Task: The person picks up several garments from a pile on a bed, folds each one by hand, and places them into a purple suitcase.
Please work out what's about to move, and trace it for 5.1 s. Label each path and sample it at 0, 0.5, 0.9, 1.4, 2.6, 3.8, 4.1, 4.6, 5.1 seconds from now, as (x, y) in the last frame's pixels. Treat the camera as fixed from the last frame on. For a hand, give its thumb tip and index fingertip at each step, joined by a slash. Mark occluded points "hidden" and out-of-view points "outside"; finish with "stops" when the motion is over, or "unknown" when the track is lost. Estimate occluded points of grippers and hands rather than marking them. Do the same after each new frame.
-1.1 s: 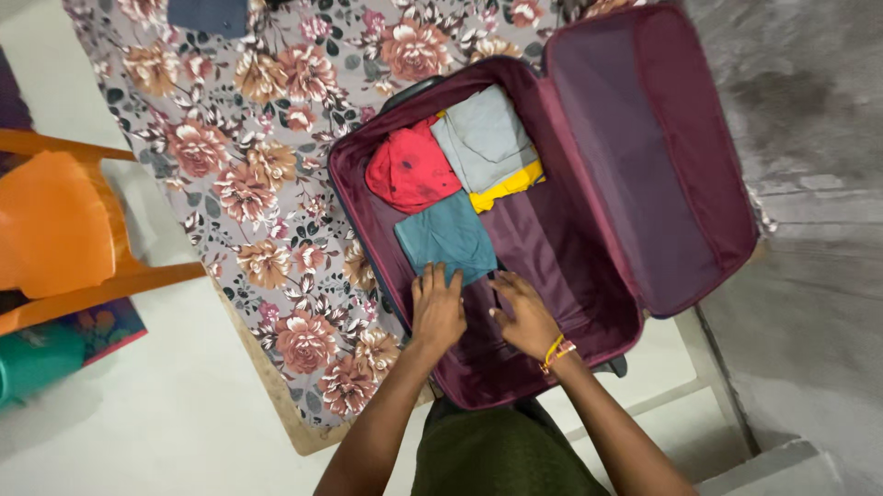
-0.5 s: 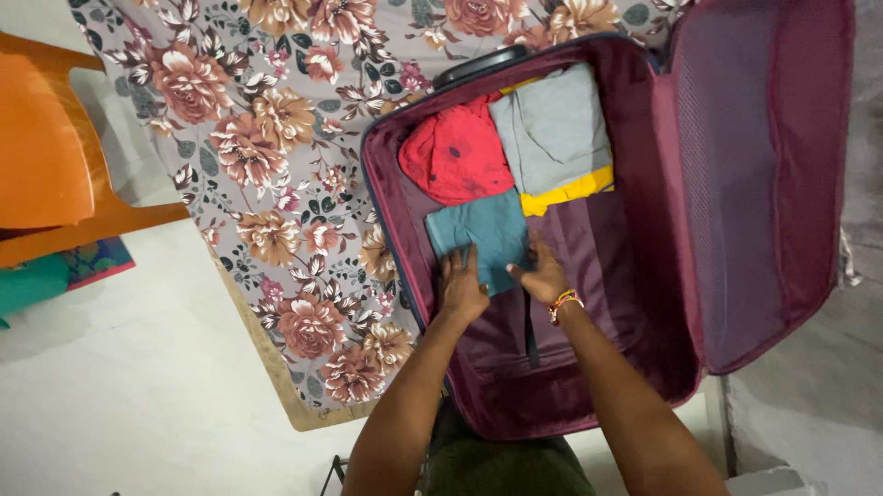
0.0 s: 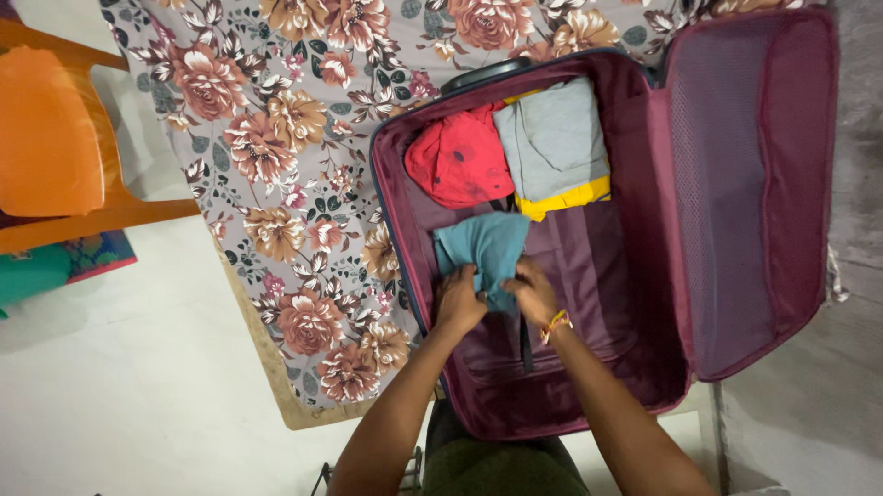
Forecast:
teal folded garment: (483, 254) (497, 371) (583, 459) outside outside outside outside outside outside
left hand: (484, 294)/(474, 264) (475, 376)/(471, 319) (495, 421)/(512, 380) outside outside outside outside outside outside
right hand: (504, 285)/(500, 268) (519, 408)/(508, 391) outside/(638, 433) outside outside outside outside outside outside

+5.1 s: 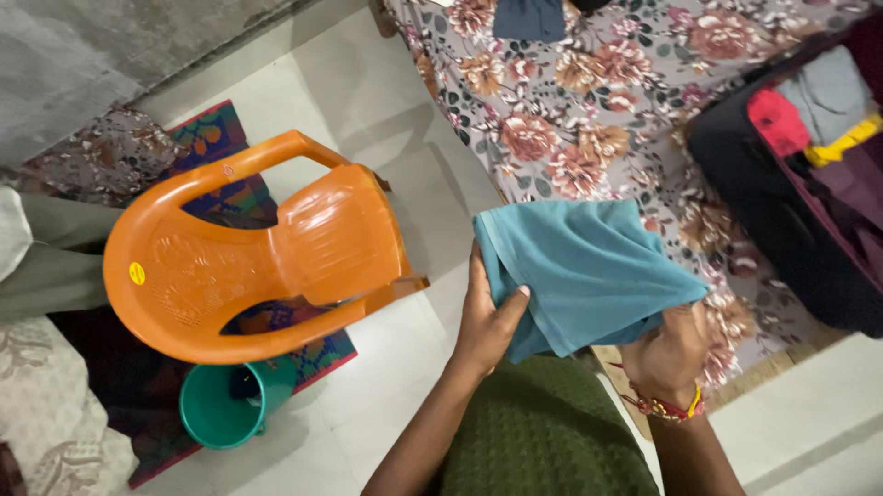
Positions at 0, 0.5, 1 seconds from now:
teal folded garment: (575, 274) (536, 120) outside
left hand: (527, 290)/(484, 232) (497, 135)/(483, 92) outside
right hand: (638, 296)/(645, 259) (621, 138)/(599, 130) (529, 30)/(540, 16)

